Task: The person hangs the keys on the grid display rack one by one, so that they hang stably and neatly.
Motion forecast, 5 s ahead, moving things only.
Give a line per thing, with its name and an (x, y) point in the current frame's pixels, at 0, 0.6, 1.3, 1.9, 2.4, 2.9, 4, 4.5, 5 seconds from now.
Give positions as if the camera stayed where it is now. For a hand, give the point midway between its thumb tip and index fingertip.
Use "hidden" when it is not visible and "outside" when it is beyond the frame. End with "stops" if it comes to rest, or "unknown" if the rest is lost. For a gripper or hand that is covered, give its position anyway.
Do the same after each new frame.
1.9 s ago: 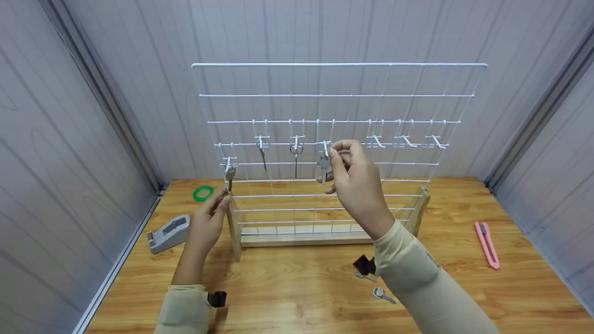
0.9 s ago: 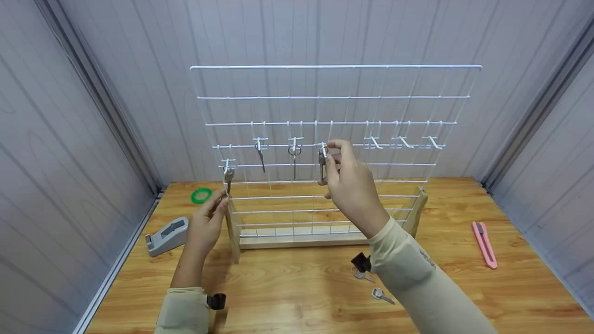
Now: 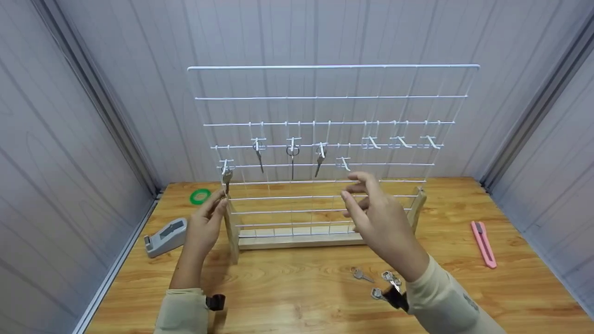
silver key with ring: (392, 279) (392, 279) (392, 279) (392, 281) (388, 278) (387, 278) (387, 275) (385, 273) (385, 269)
right hand: (341, 185) (379, 230) (400, 265) (392, 273) (387, 279) (387, 281) (387, 277) (385, 277) (383, 271)

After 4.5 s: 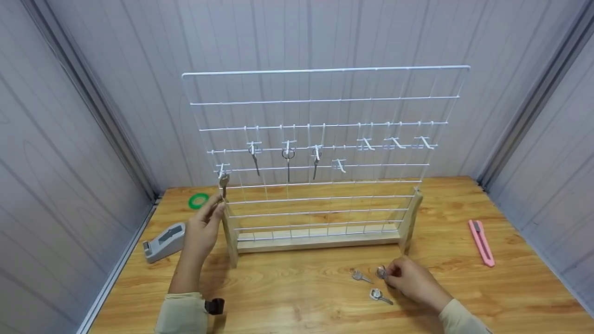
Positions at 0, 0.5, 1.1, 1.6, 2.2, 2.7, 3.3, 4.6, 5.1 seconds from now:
silver key with ring: (382, 274) (382, 269) (374, 269) (374, 277) (363, 265) (359, 251) (354, 213) (345, 186) (343, 184)
right hand: (383, 278) (382, 271) (369, 264) (366, 269) (357, 255) (350, 236) (353, 200) (343, 172) (341, 171)

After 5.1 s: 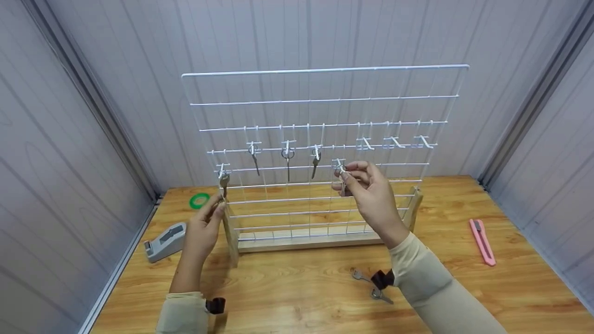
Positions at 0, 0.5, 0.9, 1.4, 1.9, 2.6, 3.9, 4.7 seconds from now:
silver key with ring: (396, 284) (396, 284) (396, 284) (396, 284) (395, 282) (392, 279) (377, 264) (362, 248)
right hand: (340, 171) (340, 173) (361, 193) (389, 231) (393, 273) (387, 279) (368, 250) (362, 241)

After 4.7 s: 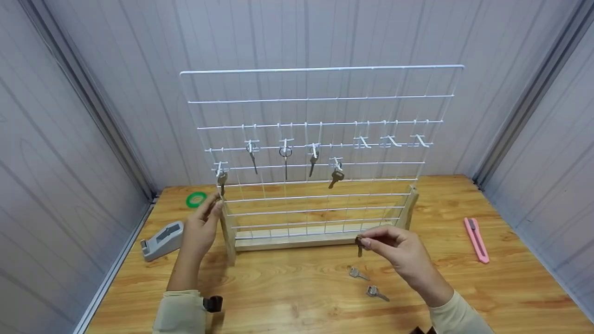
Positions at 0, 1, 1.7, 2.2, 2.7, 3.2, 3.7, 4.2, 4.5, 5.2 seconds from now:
silver key with ring: (359, 245) (358, 237) (360, 249) (361, 221) (371, 188) (372, 165) (366, 161) (363, 157) stops
right hand: (359, 239) (358, 228) (356, 240) (360, 212) (371, 174) (375, 149) (368, 144) stops

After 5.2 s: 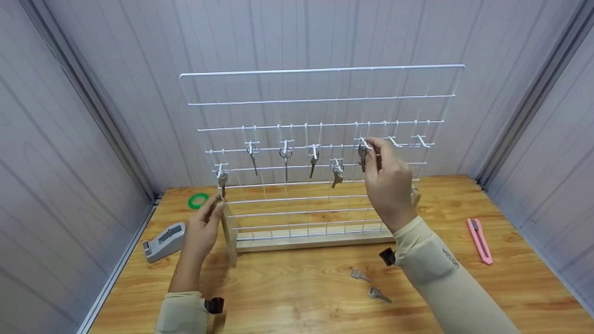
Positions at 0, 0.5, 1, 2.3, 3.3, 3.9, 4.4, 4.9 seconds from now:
small silver key with ring: (359, 276) (359, 276) (359, 276) hidden (356, 285) (350, 290) (345, 283) (354, 259)
right hand: (364, 144) (380, 183) (360, 245) (348, 271) (345, 275) (341, 279) (337, 272) (349, 246)

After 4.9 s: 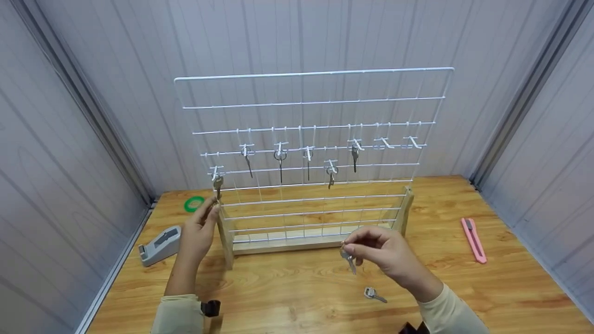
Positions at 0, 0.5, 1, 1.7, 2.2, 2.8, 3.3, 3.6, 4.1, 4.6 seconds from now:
small silver key with ring: (348, 259) (358, 232) (382, 196) (393, 166) (389, 163) (384, 162) (381, 154) stops
right hand: (343, 246) (359, 221) (382, 184) (394, 151) (390, 148) (384, 148) (380, 170) (380, 193) (365, 255) (365, 288)

